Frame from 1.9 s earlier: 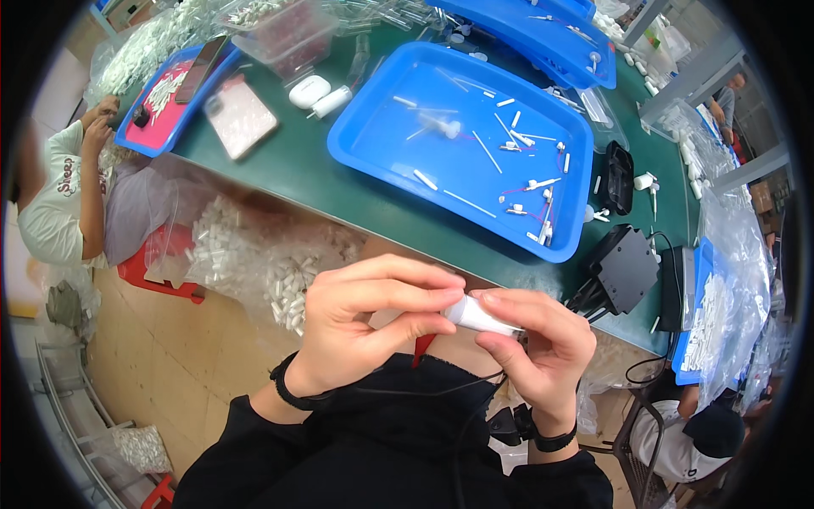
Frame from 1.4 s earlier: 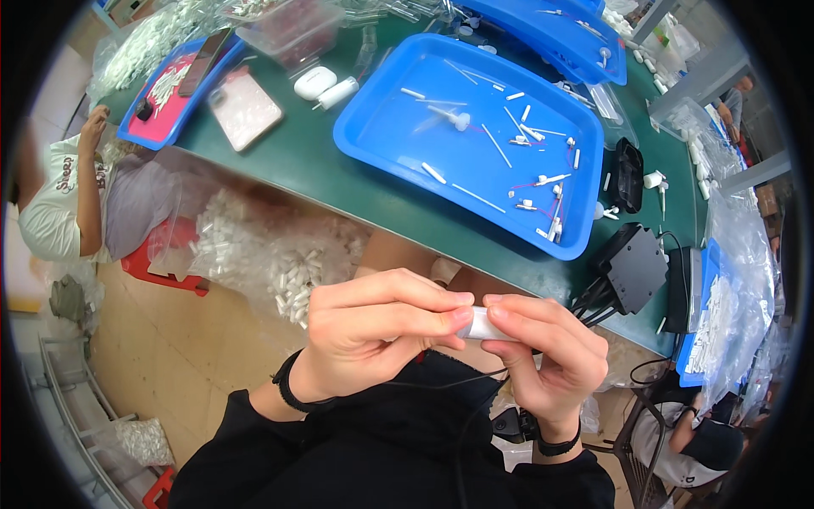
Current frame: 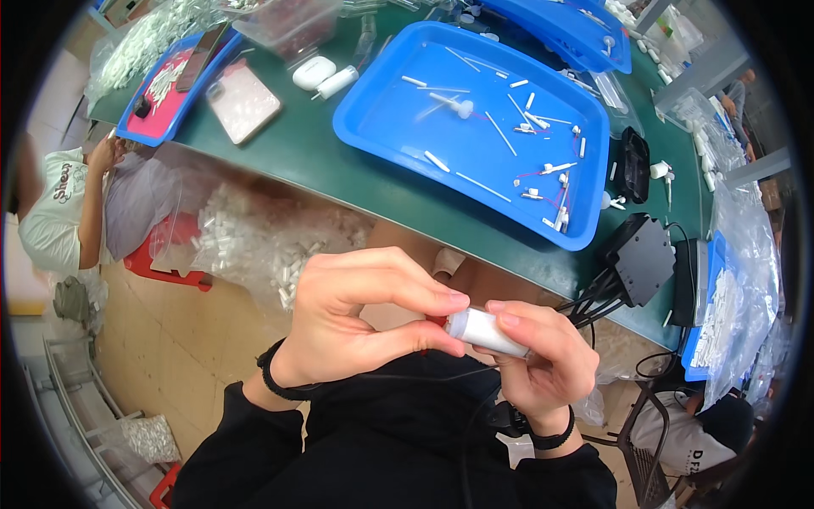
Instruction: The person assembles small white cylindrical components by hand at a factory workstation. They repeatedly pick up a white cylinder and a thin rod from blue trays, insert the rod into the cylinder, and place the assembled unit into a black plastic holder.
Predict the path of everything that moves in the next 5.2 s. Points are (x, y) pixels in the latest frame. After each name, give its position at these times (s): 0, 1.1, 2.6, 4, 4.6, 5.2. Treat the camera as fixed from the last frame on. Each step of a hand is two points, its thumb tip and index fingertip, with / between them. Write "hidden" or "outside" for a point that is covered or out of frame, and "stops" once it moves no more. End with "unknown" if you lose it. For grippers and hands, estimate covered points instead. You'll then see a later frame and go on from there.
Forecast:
white cylinder assembly with translucent cap: (487, 331) (483, 348) (478, 288) (506, 291) (406, 283) hidden
left hand: (449, 346)/(455, 303) (448, 349)/(456, 323) (469, 346)/(462, 256) (437, 307)/(441, 265) (402, 299)/(395, 262) (302, 278)/(294, 284)
right hand: (481, 336)/(499, 314) (486, 340)/(491, 330) (470, 305)/(469, 273) (520, 247)/(495, 311) (407, 249)/(392, 286) (382, 328)/(387, 294)

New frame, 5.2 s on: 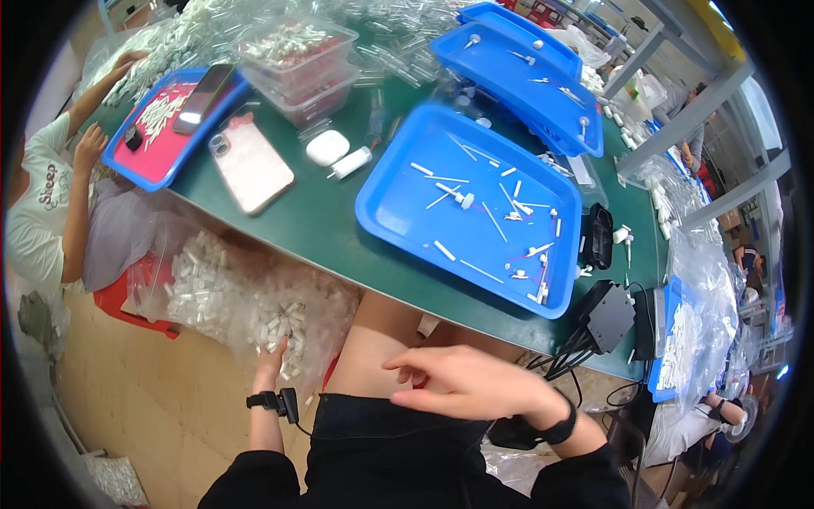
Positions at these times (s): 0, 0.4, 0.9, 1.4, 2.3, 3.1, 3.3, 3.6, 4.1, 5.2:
translucent cap with wired white stem: (462, 199) (462, 190) (357, 263) (412, 310) (484, 367) (489, 384) (482, 389) (476, 388) (502, 393) (457, 374)
left hand: (282, 337)/(272, 342) (351, 325)/(351, 338) (354, 252)/(375, 229) (406, 311)/(425, 286) (470, 371)/(485, 353) (476, 386)/(490, 374) (481, 397)/(486, 372) (474, 404)/(474, 365) (476, 401)/(493, 387) (452, 379)/(461, 363)
right hand: (403, 392)/(397, 362) (470, 200)/(479, 185) (408, 263)/(402, 233) (459, 203)/(461, 197) (520, 371)/(538, 354) (524, 375)/(522, 380) (519, 376)/(517, 379) (512, 391)/(518, 382) (512, 385)/(497, 399) (497, 374)/(485, 386)

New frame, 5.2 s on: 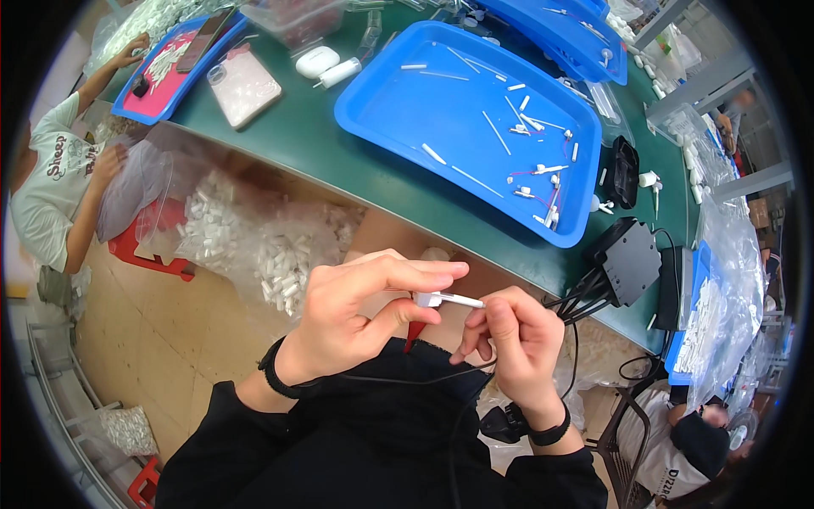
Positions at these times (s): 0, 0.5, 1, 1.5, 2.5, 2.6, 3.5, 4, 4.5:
translucent cap with wired white stem: (435, 299) (426, 284) (425, 299) (399, 267) (267, 199) (267, 202) (308, 194) (325, 176) (474, 195)
thin white rod: hidden (476, 309) (472, 300) (467, 289) (313, 214) (312, 217) (354, 207) (373, 208) (557, 270)
left hand: (427, 304)/(437, 283) (420, 299)/(436, 250) (408, 301)/(418, 280) (391, 278)/(392, 233) (266, 199)/(267, 180) (264, 200)/(267, 181) (306, 195)/(301, 174) (324, 178)/(316, 151) (469, 214)/(474, 158)
right hand: (486, 306)/(472, 321) (468, 312)/(471, 307) (476, 310)/(460, 333) (482, 284)/(457, 298) (473, 37)/(480, 31) (470, 39)/(478, 33) (691, 196)/(696, 189) (687, 195)/(692, 191) (613, 333)/(650, 285)

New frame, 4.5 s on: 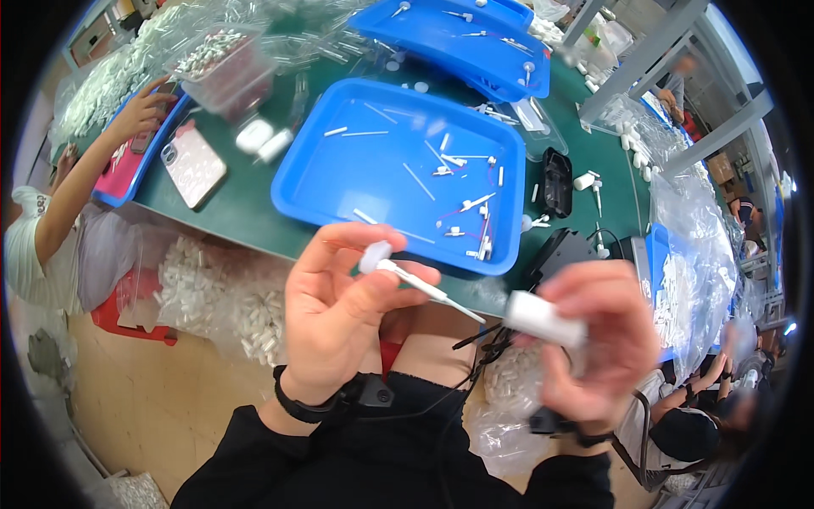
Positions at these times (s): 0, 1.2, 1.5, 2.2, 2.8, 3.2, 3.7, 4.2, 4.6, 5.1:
translucent cap with wired white stem: (383, 262) (416, 340) (417, 355) (374, 332) (388, 340) (393, 351) (408, 351) (410, 352) (406, 356) (413, 344)
thin white rod: (466, 310) hidden hidden (450, 341) (464, 335) (468, 347) (472, 360) stops
white cylinder: (544, 319) (485, 342) (459, 360) (410, 334) (425, 333) (427, 356) (440, 354) (441, 357) (433, 363) (442, 352)
clear plastic tube: (576, 358) (530, 363) (507, 369) (499, 334) (476, 341) (470, 366) (445, 354) (444, 357) (435, 364) (445, 353)
left hand: (380, 280)/(380, 230) (405, 353)/(401, 309) (406, 368)/(406, 332) (397, 351)/(392, 323) (411, 351)/(399, 336) (412, 365)/(413, 342) (403, 364)/(403, 340) (406, 360)/(404, 337) (398, 362)/(399, 348) (409, 356)/(410, 332)
right hand: (537, 350)/(560, 306) (485, 358)/(516, 332) (457, 381)/(482, 349) (483, 351)/(515, 288) (444, 350)/(460, 316) (429, 370)/(444, 338) (429, 370)/(435, 338) (425, 363)/(439, 337) (416, 371)/(433, 349) (426, 361)/(441, 336)

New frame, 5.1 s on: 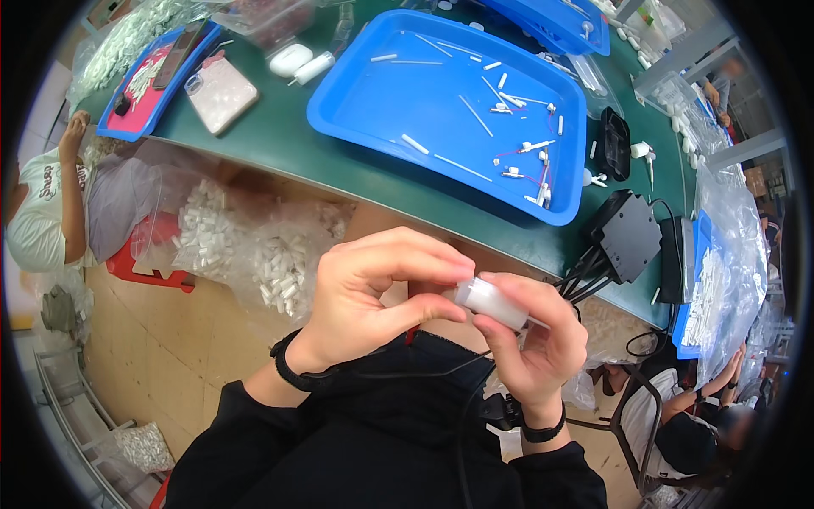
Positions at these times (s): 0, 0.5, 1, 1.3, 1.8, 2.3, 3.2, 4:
translucent cap with wired white stem: (464, 291) (459, 300) (449, 312) (453, 288) (454, 295) (502, 256) (509, 274) (431, 292)
white cylinder: (497, 304) (488, 314) (479, 323) (482, 296) (485, 307) (495, 278) (498, 291) (424, 293)
clear plastic tube: (500, 305) (490, 315) (482, 324) (485, 298) (487, 308) (495, 280) (498, 291) (424, 293)
left hand: (456, 307)/(464, 275) (447, 322)/(452, 289) (446, 329)/(449, 302) (445, 301)/(454, 272) (443, 317)/(453, 279) (441, 282)/(445, 196) (417, 276)/(427, 246) (424, 313)/(422, 281)
right hand: (476, 314)/(499, 284) (470, 317)/(493, 298) (460, 326)/(486, 306) (468, 303)/(479, 289) (477, 315)/(470, 307) (515, 260)/(471, 287) (529, 243)/(501, 317) (439, 260)/(420, 295)

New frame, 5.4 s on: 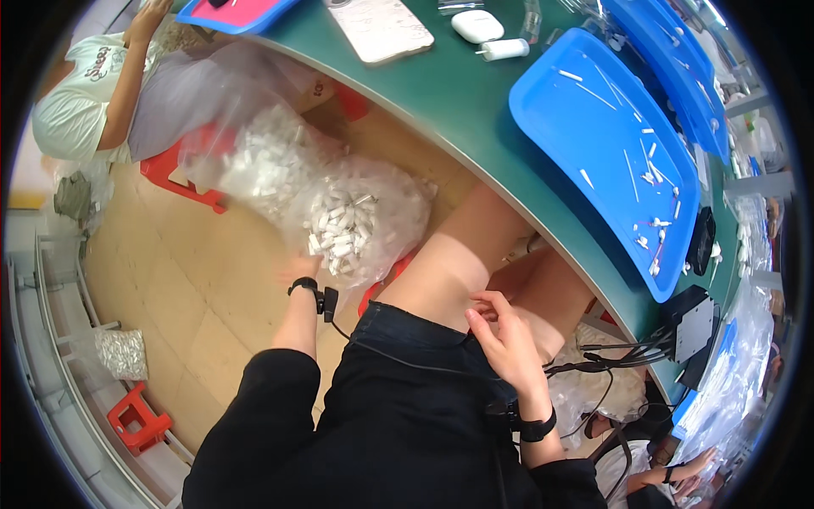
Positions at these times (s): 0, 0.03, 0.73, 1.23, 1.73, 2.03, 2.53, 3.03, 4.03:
translucent cap with wired white stem: hidden hidden (677, 43) (677, 43) (677, 43) (677, 43) (677, 43) (641, 65) (504, 158)
left hand: (320, 258)/(295, 251) (322, 260)/(303, 254) (267, 216)/(269, 217) (327, 219)/(307, 198) (391, 228)/(374, 209) (390, 231)/(374, 213) (410, 246)/(408, 231) (479, 259)/(480, 244) (648, 165)/(644, 145)
right hand: (473, 312)/(480, 297) (473, 313)/(480, 298) (485, 326)/(488, 313) (703, 434)/(726, 397) unknown

